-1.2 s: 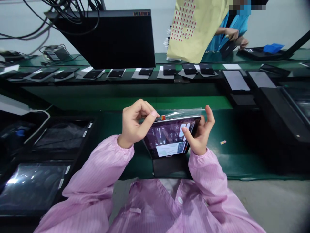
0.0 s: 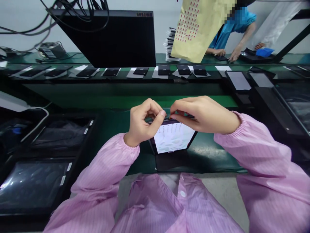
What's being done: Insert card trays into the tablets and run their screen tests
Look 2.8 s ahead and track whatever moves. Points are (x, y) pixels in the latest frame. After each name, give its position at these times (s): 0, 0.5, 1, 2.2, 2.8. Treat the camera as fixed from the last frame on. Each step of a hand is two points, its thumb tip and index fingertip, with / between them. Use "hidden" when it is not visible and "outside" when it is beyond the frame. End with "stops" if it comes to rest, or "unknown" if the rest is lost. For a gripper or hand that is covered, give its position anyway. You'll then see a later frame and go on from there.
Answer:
tablet with lit screen: (173, 136) (168, 137) (169, 124) (164, 91) (162, 95)
black tray holding two wrapped tablets: (48, 160) (48, 160) (48, 160) (48, 160) (26, 176)
left hand: (165, 113)/(157, 119) (166, 114)/(158, 120) (149, 128)/(152, 121) (154, 105)/(141, 92) (14, 232)/(22, 229)
right hand: (174, 116)/(175, 117) (171, 118)/(172, 119) (198, 114)/(193, 122) (176, 92)/(177, 93) (107, 118)/(112, 118)

